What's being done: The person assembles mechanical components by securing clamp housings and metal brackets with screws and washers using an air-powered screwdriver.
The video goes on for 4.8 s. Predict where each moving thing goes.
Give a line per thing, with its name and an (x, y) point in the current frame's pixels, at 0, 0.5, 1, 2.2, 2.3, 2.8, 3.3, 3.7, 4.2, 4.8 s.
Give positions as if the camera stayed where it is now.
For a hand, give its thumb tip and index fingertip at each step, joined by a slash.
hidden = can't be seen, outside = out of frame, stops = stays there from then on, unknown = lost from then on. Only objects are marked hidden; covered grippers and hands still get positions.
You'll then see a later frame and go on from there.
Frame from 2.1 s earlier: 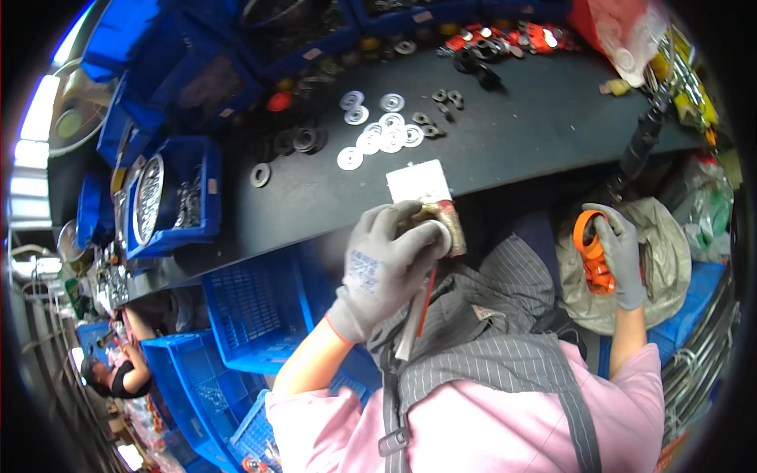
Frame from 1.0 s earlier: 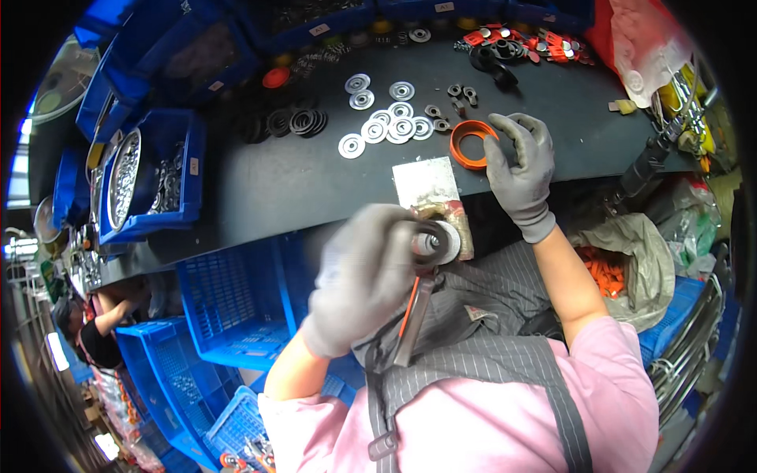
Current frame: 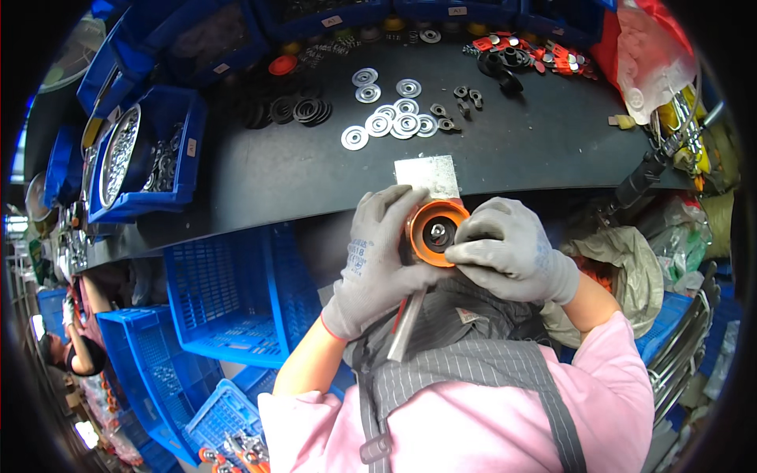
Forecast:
black round cap with holes: (511, 85) (511, 85) (500, 100) (431, 231) (437, 227) (435, 234) stops
black pneumatic screwdriver: (640, 180) (640, 180) (640, 180) (640, 180) (640, 180) (640, 180) (648, 223) (612, 168) (585, 152) (591, 213)
left hand: (453, 275)/(423, 196) (454, 268)/(435, 202) (461, 263)/(443, 196) (454, 264)/(446, 194) (456, 261)/(449, 195) (450, 262)/(435, 205) (462, 259)/(442, 197) stops
right hand: (467, 267)/(456, 255) (507, 132)/(502, 106) (505, 112)/(501, 91) (448, 255)/(442, 238) (450, 259)/(451, 242) (643, 171)/(672, 175) (644, 215)/(655, 170) (633, 133)/(614, 73) (580, 113)/(573, 79) (569, 183)/(596, 104)

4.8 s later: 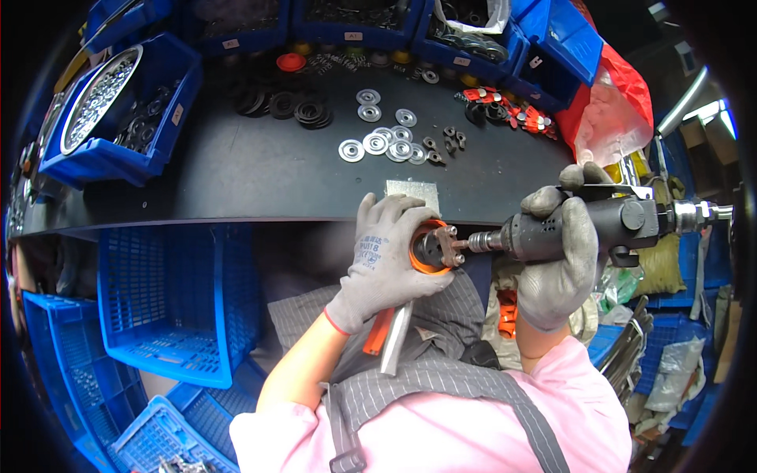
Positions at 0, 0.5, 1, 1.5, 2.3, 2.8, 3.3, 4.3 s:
black pneumatic screwdriver: (580, 229) (554, 204) (547, 203) (551, 212) (544, 184) (553, 189) (545, 184) (555, 199)
right hand: (571, 208)/(588, 161) (498, 222)/(507, 127) (488, 221)/(499, 135) (509, 221)/(527, 146) (485, 205)/(495, 134) (491, 212)/(503, 135) (482, 212)/(495, 134) (498, 220)/(512, 146)

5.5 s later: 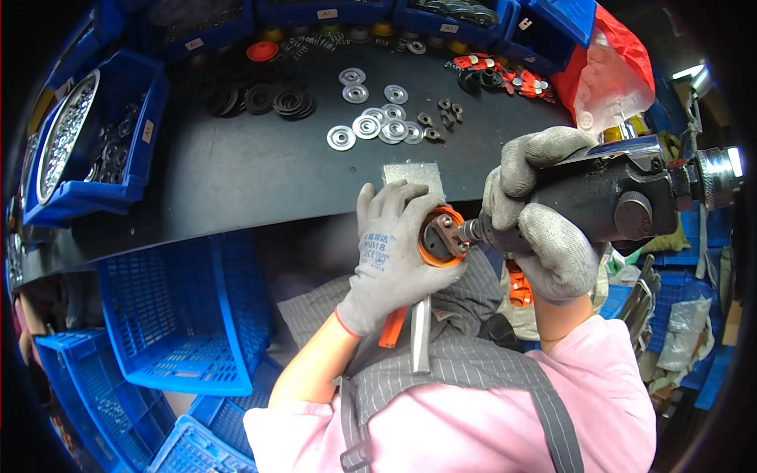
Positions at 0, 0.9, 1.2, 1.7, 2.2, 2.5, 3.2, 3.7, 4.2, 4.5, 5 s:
metal caulking gun with orange handle and rod: (420, 307) (420, 307) (420, 307) (419, 312) (414, 337) outside hidden hidden hidden hidden hidden
orange plastic ring: (442, 236) (438, 234) (436, 237) (422, 237) (360, 313) outside hidden hidden hidden hidden hidden
black round cap with holes: (439, 239) (439, 239) (439, 239) (432, 242) (380, 323) hidden hidden hidden hidden hidden hidden
black pneumatic screwdriver: (580, 203) (570, 193) (573, 202) (636, 201) (575, 200) (586, 195) stops
left hand: (455, 264)/(440, 206) (455, 263)/(438, 203) (452, 264)/(435, 203) (448, 268)/(432, 210) (421, 348)/(383, 262) outside/(126, 333) unknown
right hand: (513, 227)/(528, 135) (504, 216)/(509, 138) (493, 225)/(498, 150) (606, 205)/(600, 192) (568, 189)/(571, 187) (579, 191)/(596, 192) (325, 335)/(313, 324) (444, 333)/(437, 313) (366, 308)/(346, 292) (316, 403)/(272, 403) (300, 411)/(273, 411)

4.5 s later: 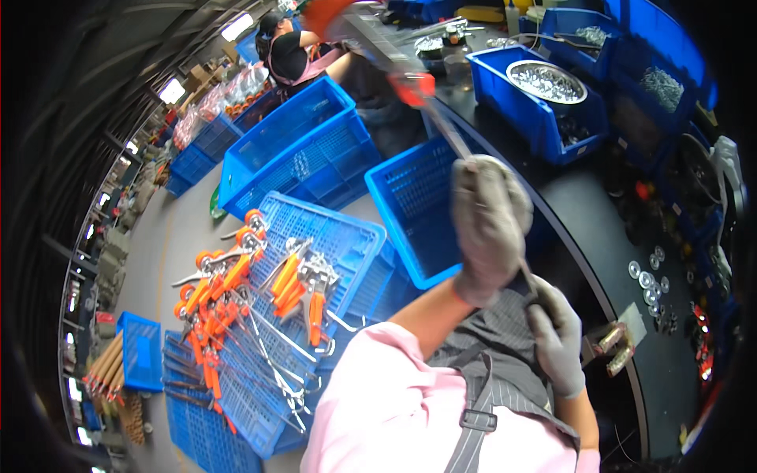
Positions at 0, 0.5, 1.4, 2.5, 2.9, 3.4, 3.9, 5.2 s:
metal caulking gun with orange handle and rod: (384, 53) (131, 258) (201, 320) hidden hidden hidden hidden hidden
orange plastic ring: (330, 12) (111, 235) (184, 294) hidden hidden hidden hidden hidden
metal caulking gun frame with orange handle: (317, 287) (317, 287) (317, 287) (609, 283) (634, 243) (685, 235) (709, 281) (704, 289)
small coil spring: hidden hidden hidden hidden hidden (695, 268) (702, 301) (694, 299)
left hand: (475, 161)/(502, 187) (165, 286)/(174, 289) (286, 265)/(264, 255) (616, 301)/(618, 276) (628, 225)/(644, 239) (668, 218)/(683, 242) (694, 298)/(698, 286) (693, 299)/(691, 295)
right hand: (538, 312)/(534, 283) (509, 310)/(502, 291) (500, 328)/(494, 317) (600, 341)/(610, 317) (685, 273)/(685, 268) (698, 273)/(697, 275) (702, 308)/(701, 305) (709, 345)/(715, 345)

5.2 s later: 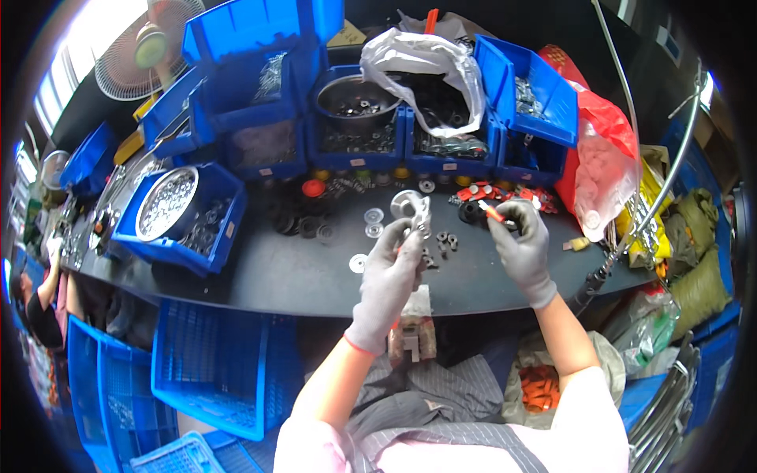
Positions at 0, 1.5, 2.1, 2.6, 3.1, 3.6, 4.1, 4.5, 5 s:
metal caulking gun frame with orange handle: (413, 225) (394, 231) (368, 252) (341, 247) (348, 252) (394, 256) (412, 257) (393, 252) (407, 259)
orange and metal release tab: (492, 213) (398, 254) (366, 232) (317, 245) (344, 261) (410, 279) (436, 285) (417, 280) (430, 286)
small metal drive plate: hidden hidden (409, 281) (428, 260) (442, 238) (439, 249) (478, 251) hidden hidden
long steel rod: hidden hidden hidden hidden hidden hidden hidden (629, 245) (624, 270)
left hand: (419, 234)/(418, 226) (392, 242)/(399, 228) (373, 248)/(385, 220) (312, 261)/(351, 243) (346, 282)/(377, 252) (423, 305)/(424, 262) (452, 305)/(432, 255) (431, 304)/(421, 244) (441, 303)/(428, 246)
right hand: (491, 221)/(498, 214) (408, 295)/(397, 262) (412, 256)/(392, 234) (427, 277)/(437, 263) (438, 255)/(437, 250) (442, 252)/(434, 239) (478, 271)/(480, 255) (623, 244)/(629, 243) (616, 301)/(602, 296)

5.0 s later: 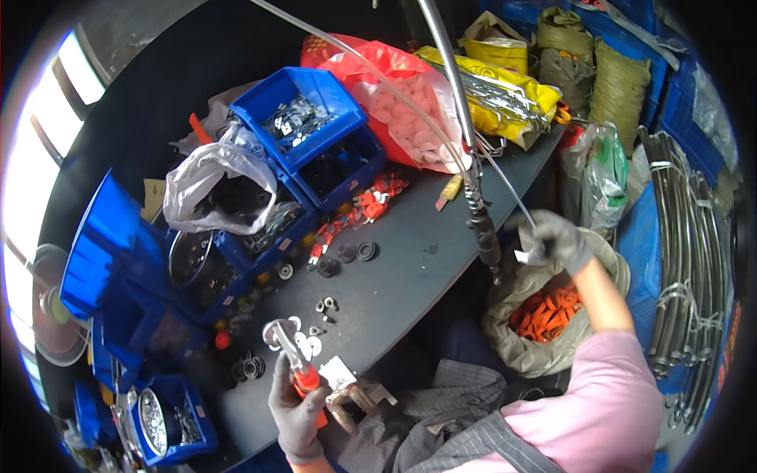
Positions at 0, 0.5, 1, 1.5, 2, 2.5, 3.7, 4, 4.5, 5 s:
metal caulking gun frame with orange handle: (296, 358) (235, 380) (223, 398) (228, 379) (226, 382) (215, 399) outside (352, 459) (365, 434) (364, 434)
orange and metal release tab: (306, 380) (225, 377) (232, 402) (242, 380) (241, 383) (234, 407) hidden hidden hidden hidden
long steel rod: (506, 183) (401, 244) (294, 387) (325, 371) (333, 381) (338, 395) (351, 422) hidden hidden hidden
left hand: (320, 388)/(287, 349) (238, 394)/(231, 363) (243, 412)/(216, 393) (254, 399)/(225, 380) (250, 399)/(223, 375) (251, 427)/(209, 405) outside (387, 470)/(385, 458) (385, 455)/(388, 439) (331, 447)/(337, 442)
right hand: (522, 219)/(505, 226) (488, 301)/(461, 279) (388, 384)/(335, 394) (375, 381)/(348, 371) (364, 388)/(341, 374) (377, 408)/(348, 394) (387, 379)/(384, 374) (415, 401)/(420, 396) (471, 341)/(471, 337) (526, 317)/(537, 303)

